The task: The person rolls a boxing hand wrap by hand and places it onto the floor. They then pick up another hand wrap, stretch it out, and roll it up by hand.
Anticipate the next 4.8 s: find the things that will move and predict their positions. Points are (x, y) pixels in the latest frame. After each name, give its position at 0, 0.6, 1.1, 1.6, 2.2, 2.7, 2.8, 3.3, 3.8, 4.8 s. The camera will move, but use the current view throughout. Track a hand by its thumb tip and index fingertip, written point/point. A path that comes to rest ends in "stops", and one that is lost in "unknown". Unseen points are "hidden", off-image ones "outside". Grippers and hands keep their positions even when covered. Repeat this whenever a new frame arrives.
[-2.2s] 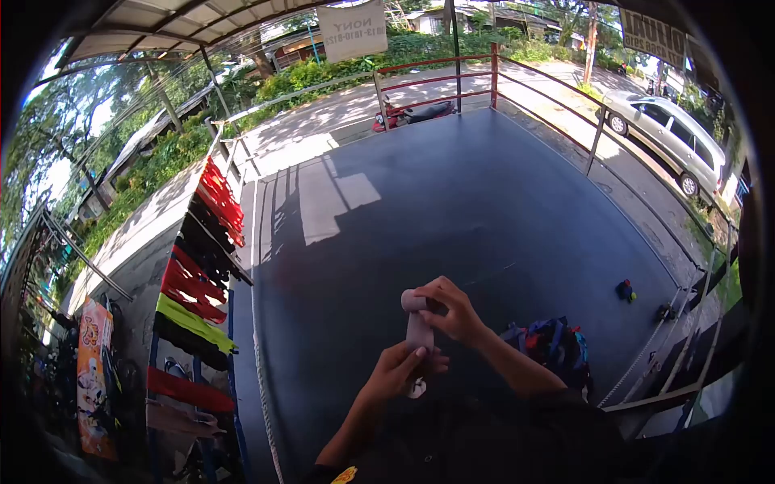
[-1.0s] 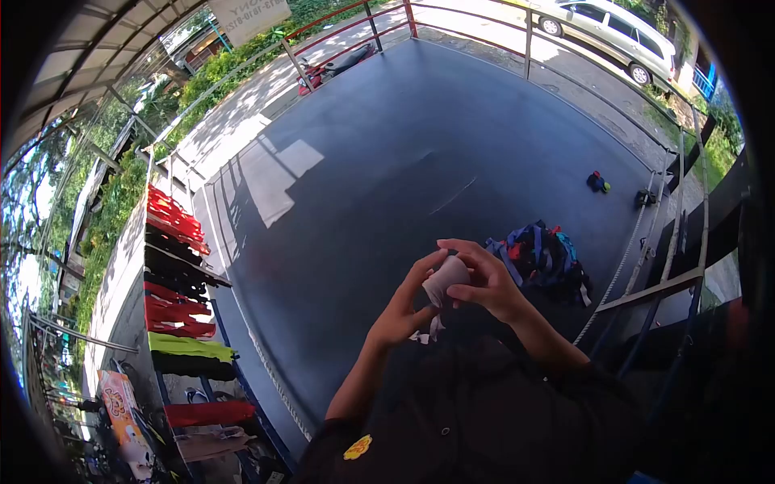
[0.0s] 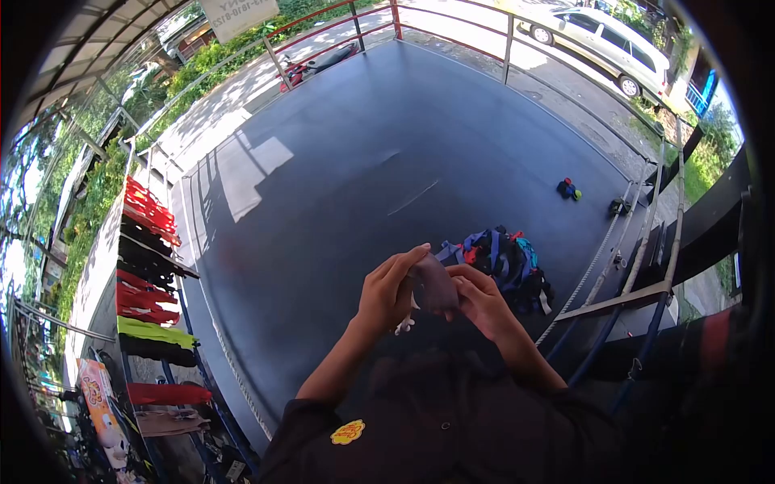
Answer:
pale pink boxing hand wrap: (435, 284) (439, 279) (434, 291) (442, 303) (429, 310) (413, 302) (403, 304) (387, 326) (382, 319) (311, 286)
left hand: (413, 274)/(426, 248) (417, 265)/(430, 238) (421, 259)/(430, 248) (438, 289)/(437, 271) (443, 306)/(433, 281) (414, 307)/(412, 299) (413, 308)/(407, 301) (399, 337)/(379, 303) (389, 335)/(372, 307) (288, 276)/(325, 285)
right hand: (458, 276)/(440, 275) (456, 273)/(440, 273) (452, 298)/(435, 294) (460, 289)/(442, 290) (445, 298)/(426, 295) (424, 320)/(418, 302) (416, 324)/(410, 300) (395, 345)/(388, 260) (390, 337)/(379, 297) (327, 281)/(317, 269)

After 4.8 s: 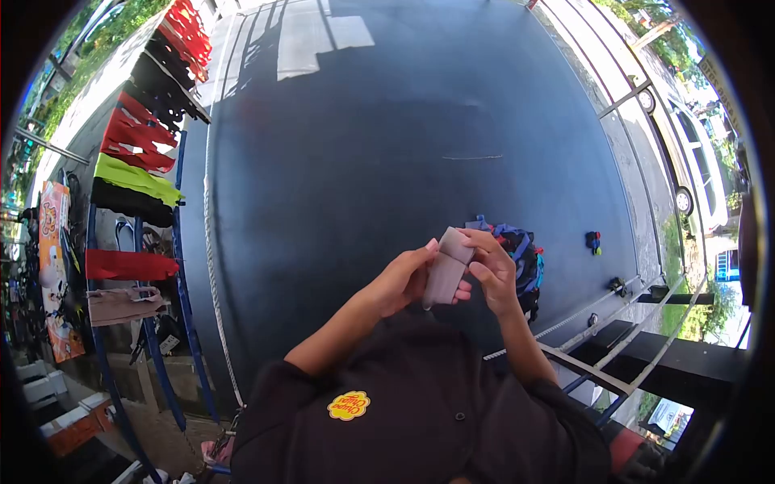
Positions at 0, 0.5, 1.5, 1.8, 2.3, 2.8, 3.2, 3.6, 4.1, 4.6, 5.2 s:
pale pink boxing hand wrap: (451, 258) (413, 244) (501, 197) (530, 220) (527, 236) (552, 231) (544, 233) (544, 213) (544, 199) (534, 235) (539, 247)
left hand: (432, 234)/(463, 263) (407, 217)/(436, 237) (495, 252)/(506, 253) (537, 230)/(544, 227) (464, 196)/(461, 214) (531, 251)/(543, 201) (508, 223)/(528, 203) (516, 231)/(520, 223) (561, 224)/(567, 230) (540, 198)/(560, 216) (529, 254)/(534, 238)
right hand: (472, 263)/(467, 243) (435, 251)/(427, 227) (503, 208)/(505, 175) (529, 225)/(529, 197) (562, 254)/(563, 207) (570, 244)/(557, 193) (570, 240)/(554, 192) (575, 228)/(566, 200) (535, 203)/(539, 176) (536, 245)/(534, 225) (563, 254)/(552, 237)

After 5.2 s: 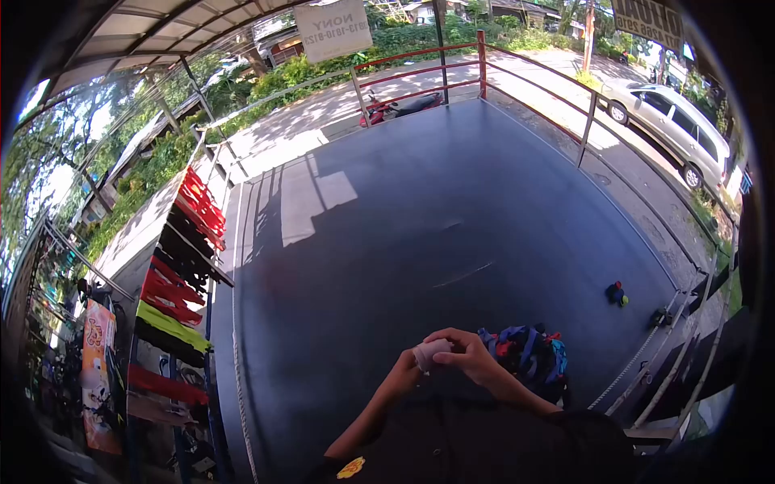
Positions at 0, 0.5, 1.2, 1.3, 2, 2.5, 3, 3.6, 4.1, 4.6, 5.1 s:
pale pink boxing hand wrap: (431, 355) (451, 330) (399, 358) (400, 358) (370, 370) (392, 385) (390, 387) (394, 394) (404, 392) (406, 380) (380, 381)
left hand: (435, 362)/(443, 345) (446, 370)/(462, 374) (362, 392)/(390, 401) (355, 394)/(382, 403) (376, 388)/(369, 355) (372, 399)/(379, 372) (387, 405)/(385, 370) (384, 404)/(399, 384) (385, 406)/(395, 369) (381, 410)/(402, 415) (348, 319)/(398, 330)
right hand: (436, 356)/(429, 342) (455, 339)/(455, 313) (412, 359)/(416, 339) (414, 358)/(421, 339) (369, 395)/(383, 367) (424, 387)/(412, 360) (398, 403)/(394, 387) (392, 410)/(387, 392) (414, 396)/(412, 369) (411, 384)/(414, 358) (381, 412)/(401, 375)

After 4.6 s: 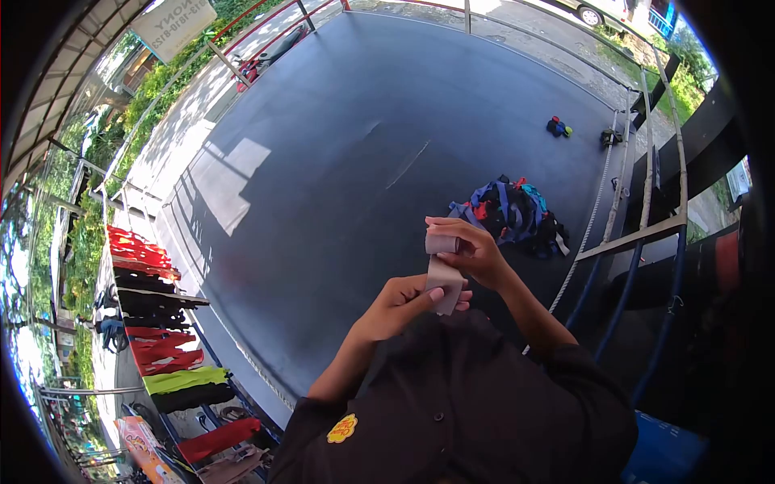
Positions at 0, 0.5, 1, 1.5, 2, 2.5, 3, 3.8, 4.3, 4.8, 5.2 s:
pale pink boxing hand wrap: (442, 252) (420, 265) (446, 267) (421, 266) (442, 240) (394, 273) (373, 278) (367, 279) (398, 281) (415, 207) (431, 217)
left hand: (443, 292)/(463, 286) (353, 215)/(406, 203) (418, 286)/(419, 278) (394, 266)/(414, 239) (415, 313)/(409, 278) (398, 296)/(406, 281) (379, 292)/(392, 287) (368, 276)/(382, 260) (394, 287)/(391, 248) (425, 251)/(442, 252) (423, 206)/(445, 196)
right hand: (445, 256)/(433, 228) (439, 300)/(434, 249) (450, 291)/(447, 221) (442, 280)/(428, 252) (447, 252)/(444, 214) (397, 296)/(388, 252) (379, 292)/(365, 275) (391, 283)/(384, 230) (405, 257)/(389, 255) (429, 214)/(414, 187) (443, 217)/(429, 194)

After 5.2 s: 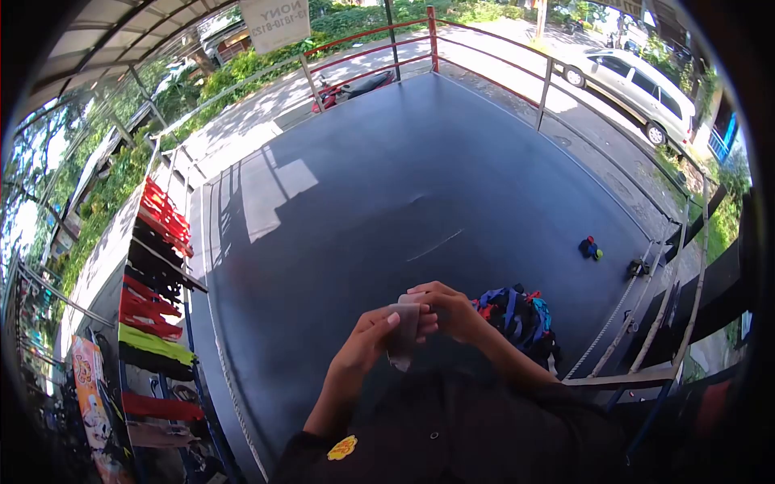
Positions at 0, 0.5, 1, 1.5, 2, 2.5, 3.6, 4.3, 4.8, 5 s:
pale pink boxing hand wrap: (406, 321) (431, 308) (433, 292) (415, 291) (396, 316) (419, 297) (426, 267) (400, 314) (418, 303) (418, 296)
left hand: (396, 313)/(424, 308) (411, 325)/(400, 323) (432, 317)/(441, 317) (429, 326)/(452, 315) (319, 266)/(366, 252) (379, 324)/(438, 322) (429, 366)/(443, 369) (389, 296)/(408, 282) (425, 329)/(426, 309) (424, 320)/(427, 311)
right hand: (421, 322)/(414, 299) (443, 319)/(436, 259) (442, 300)/(430, 269) (425, 294)/(416, 272) (420, 332)/(413, 295) (425, 306)/(416, 278) (430, 260)/(422, 245) (423, 320)/(410, 315) (424, 307)/(412, 271) (423, 298)/(407, 267)

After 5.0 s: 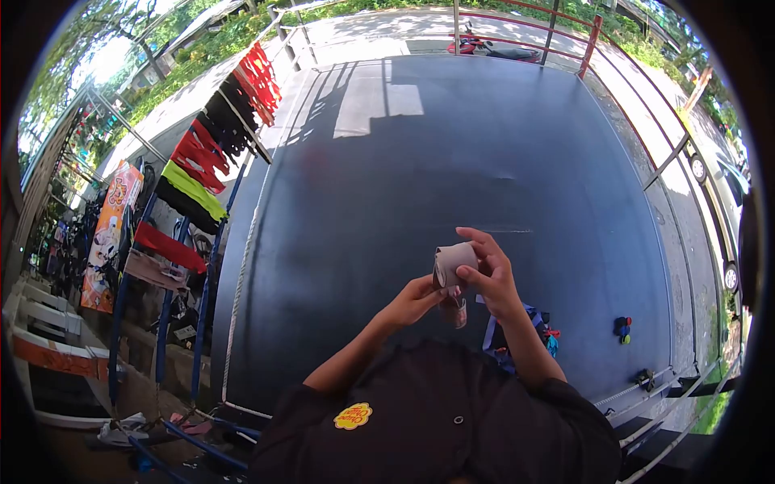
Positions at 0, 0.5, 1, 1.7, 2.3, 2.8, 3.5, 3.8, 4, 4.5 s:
pale pink boxing hand wrap: (455, 265) (463, 221) (479, 194) (495, 185) (463, 220) (410, 295) (445, 266) (460, 240) (458, 218) (455, 222)
left hand: (447, 290)/(455, 284) (446, 302)/(448, 306) (406, 290)/(412, 294) (367, 287)/(373, 278) (383, 341)/(373, 338) (360, 135)/(355, 140) (415, 256)/(411, 260) (430, 288)/(431, 288) (416, 285)/(424, 286) (427, 269)/(409, 248)
right hand: (459, 269)/(462, 231) (468, 231)/(471, 203) (486, 199)/(485, 179) (508, 185)/(502, 176) (467, 215)/(471, 204) (418, 298)/(413, 279) (455, 279)/(461, 257) (470, 249)/(481, 203) (466, 225)/(465, 196) (461, 230)/(460, 195)

